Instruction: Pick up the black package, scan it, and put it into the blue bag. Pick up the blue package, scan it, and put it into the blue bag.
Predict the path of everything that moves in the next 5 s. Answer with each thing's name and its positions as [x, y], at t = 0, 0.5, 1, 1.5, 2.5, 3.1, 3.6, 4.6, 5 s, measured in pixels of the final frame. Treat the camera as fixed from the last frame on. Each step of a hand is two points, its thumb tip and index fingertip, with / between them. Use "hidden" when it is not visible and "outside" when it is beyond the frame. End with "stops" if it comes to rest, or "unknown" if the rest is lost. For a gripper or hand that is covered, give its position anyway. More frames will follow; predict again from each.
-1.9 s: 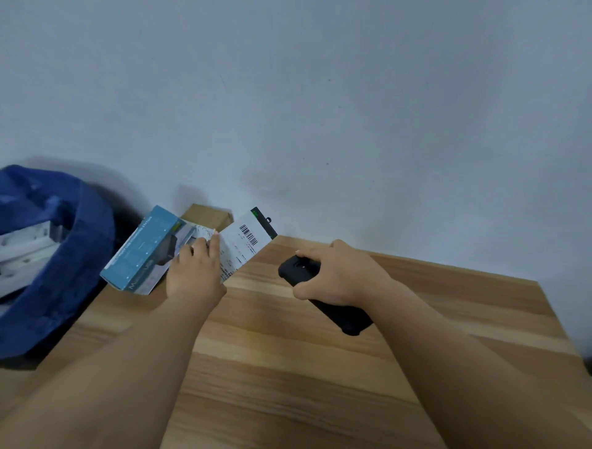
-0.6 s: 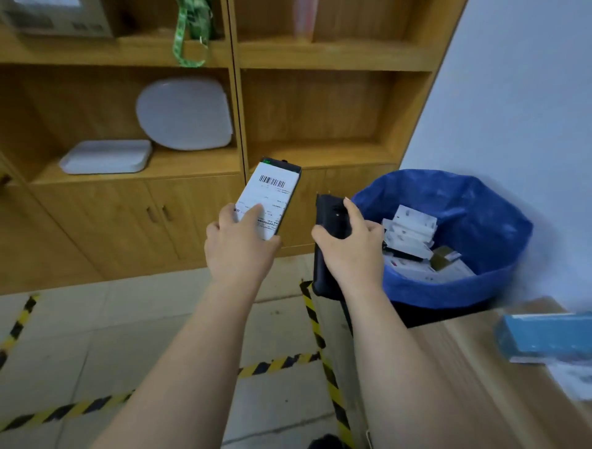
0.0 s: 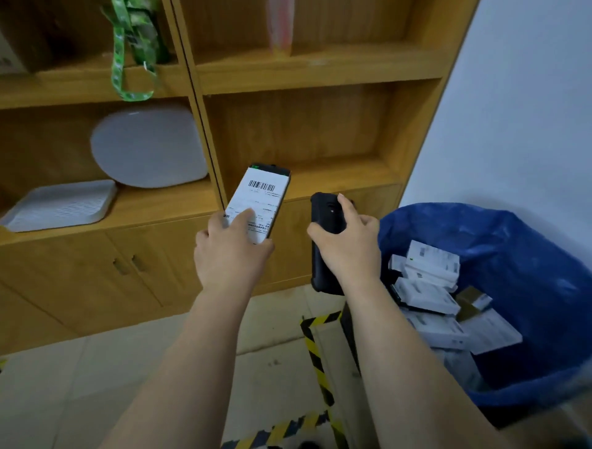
black handheld scanner: [329, 243] [480, 266] [494, 314] [458, 322] outside hidden hidden hidden hidden
slim black package with white label: [256, 206] [421, 217] [465, 264] [453, 297] [447, 291] stops
left hand: [268, 236]/[247, 204] [423, 235]/[418, 210] [459, 270]/[465, 253] [444, 301]/[452, 286] outside unknown
right hand: [313, 220]/[343, 190] [478, 240]/[517, 236] [503, 296]/[541, 314] [464, 307]/[493, 327] outside unknown

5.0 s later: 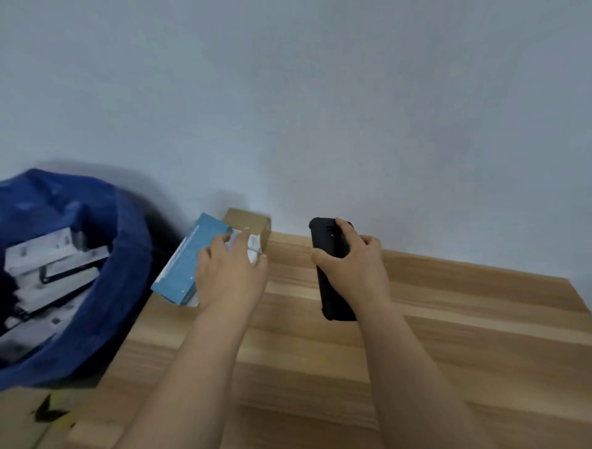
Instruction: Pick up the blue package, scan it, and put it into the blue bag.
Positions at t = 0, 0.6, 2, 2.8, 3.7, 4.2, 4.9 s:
black handheld scanner: [335, 268] [247, 258] [385, 333] [410, 343] [421, 282] [379, 247] outside
blue package with white label: [191, 259] [202, 249] [308, 333] [311, 318] [243, 210] [184, 198] outside
left hand: [261, 251]/[244, 225] [208, 266]/[176, 231] [325, 344]/[309, 335] [331, 352]/[302, 296] [274, 258]/[247, 187] [235, 243]/[152, 199] unknown
right hand: [318, 248]/[339, 213] [234, 245]/[252, 221] [369, 314]/[380, 288] [393, 324]/[406, 297] [392, 275]/[378, 240] [343, 234]/[330, 170] unknown

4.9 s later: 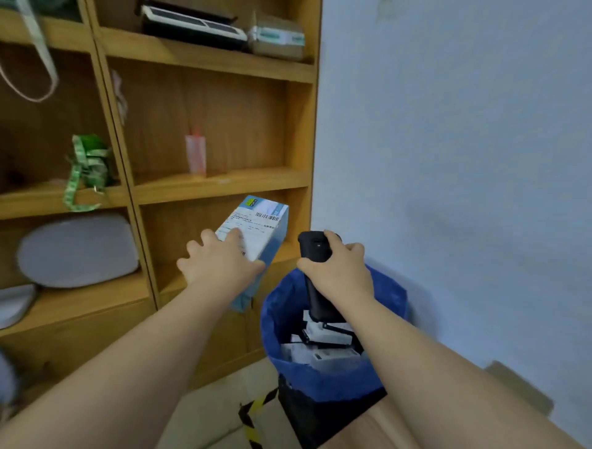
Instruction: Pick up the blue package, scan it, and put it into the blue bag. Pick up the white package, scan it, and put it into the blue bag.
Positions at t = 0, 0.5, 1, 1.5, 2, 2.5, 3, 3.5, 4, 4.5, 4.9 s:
black handheld scanner: [323, 276] [273, 250] [325, 250] [357, 285] [343, 329] [347, 317] [382, 323] outside outside outside outside
blue package with white label: [251, 243] [222, 231] [292, 236] [334, 279] [340, 315] [341, 305] [343, 315] stops
left hand: [264, 257]/[234, 225] [229, 239]/[210, 218] [293, 242]/[285, 225] [328, 281]/[331, 266] [326, 318]/[335, 301] [344, 303]/[352, 292] [388, 313]/[399, 298] outside/[545, 433] outside outside [534, 385]/[514, 351]
right hand: [302, 256]/[326, 226] [259, 236]/[279, 219] [316, 236]/[333, 229] [354, 271]/[378, 272] [341, 314]/[365, 322] [348, 304]/[373, 310] [383, 303]/[422, 308] outside unknown

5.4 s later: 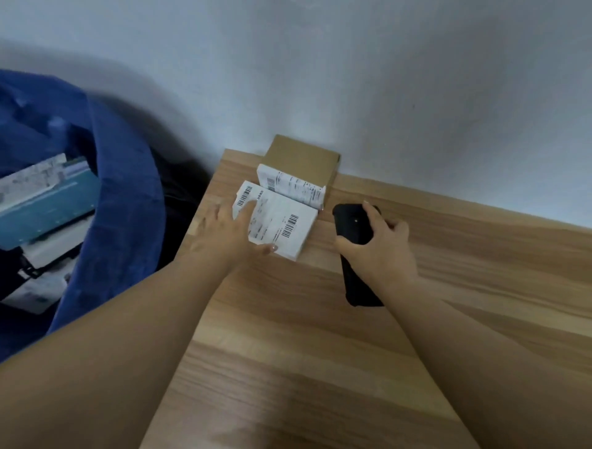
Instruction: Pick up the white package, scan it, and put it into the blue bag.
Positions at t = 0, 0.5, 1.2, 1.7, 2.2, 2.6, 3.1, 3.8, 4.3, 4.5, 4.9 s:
black handheld scanner: [360, 255] [363, 271] [384, 307] [396, 291] [535, 327] [582, 353] [89, 360] hidden outside outside outside
flat white package: [273, 220] [278, 244] [295, 267] [265, 188] [236, 125] [225, 153] outside hidden outside outside outside
left hand: [275, 243]/[250, 193] [285, 289]/[261, 232] [300, 310]/[286, 246] [263, 249]/[248, 151] [239, 218]/[200, 48] [224, 245]/[183, 89] outside unknown
right hand: [339, 234]/[367, 198] [341, 252]/[369, 218] [363, 284]/[393, 248] [361, 270]/[381, 194] [442, 346]/[417, 214] [505, 383]/[445, 219] unknown

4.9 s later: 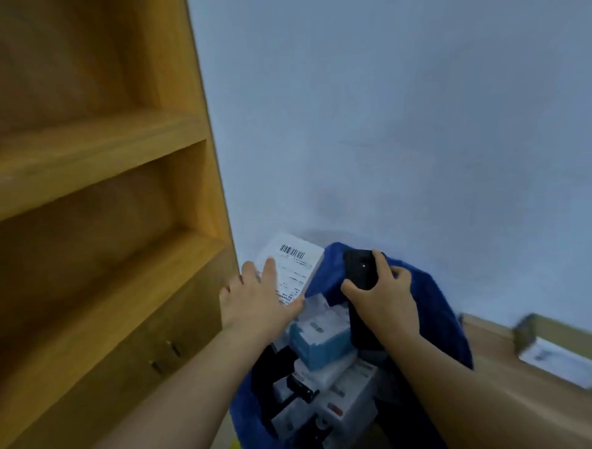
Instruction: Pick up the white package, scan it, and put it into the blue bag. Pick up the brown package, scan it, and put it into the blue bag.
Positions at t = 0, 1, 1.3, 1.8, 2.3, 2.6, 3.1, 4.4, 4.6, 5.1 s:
black handheld scanner: [366, 299] [376, 404] [390, 400] [583, 446] hidden hidden hidden outside outside outside
flat white package: [285, 270] [363, 414] [363, 414] [363, 414] hidden hidden hidden hidden hidden hidden
small brown cardboard box: [557, 349] [557, 349] [557, 349] [557, 349] [557, 349] [557, 349] [557, 349] [566, 348] [559, 347] outside
left hand: [305, 291]/[269, 251] [346, 370]/[342, 341] [359, 360]/[356, 332] [505, 354]/[495, 320] outside unknown
right hand: [347, 279]/[376, 248] [369, 378]/[406, 379] [381, 371]/[424, 372] [561, 395]/outside unknown

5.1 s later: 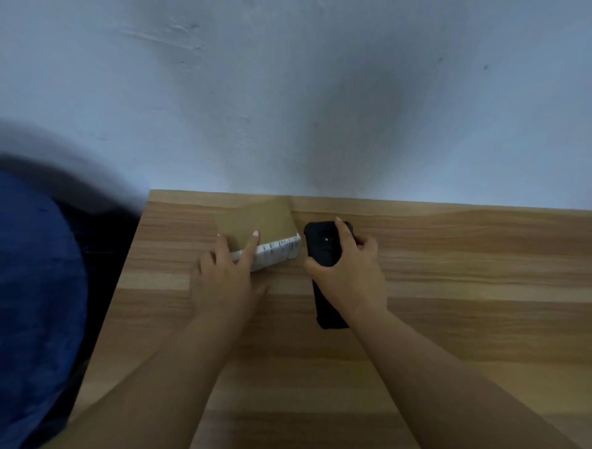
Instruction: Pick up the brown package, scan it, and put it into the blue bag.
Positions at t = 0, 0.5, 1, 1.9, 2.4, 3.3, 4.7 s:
black handheld scanner: [330, 274] [363, 304] [405, 358] [415, 435] [381, 415] outside hidden
small brown cardboard box: [259, 233] [282, 274] [299, 318] [286, 402] [281, 342] [148, 300] hidden
left hand: [273, 276]/[255, 225] [289, 305]/[290, 230] [320, 344]/[294, 278] [229, 394]/[325, 375] [293, 389]/[253, 306] [127, 395]/outside unknown
right hand: [307, 257]/[339, 215] [335, 282]/[372, 236] [375, 334]/[414, 278] [384, 412]/[423, 340] [353, 390]/[394, 329] unknown

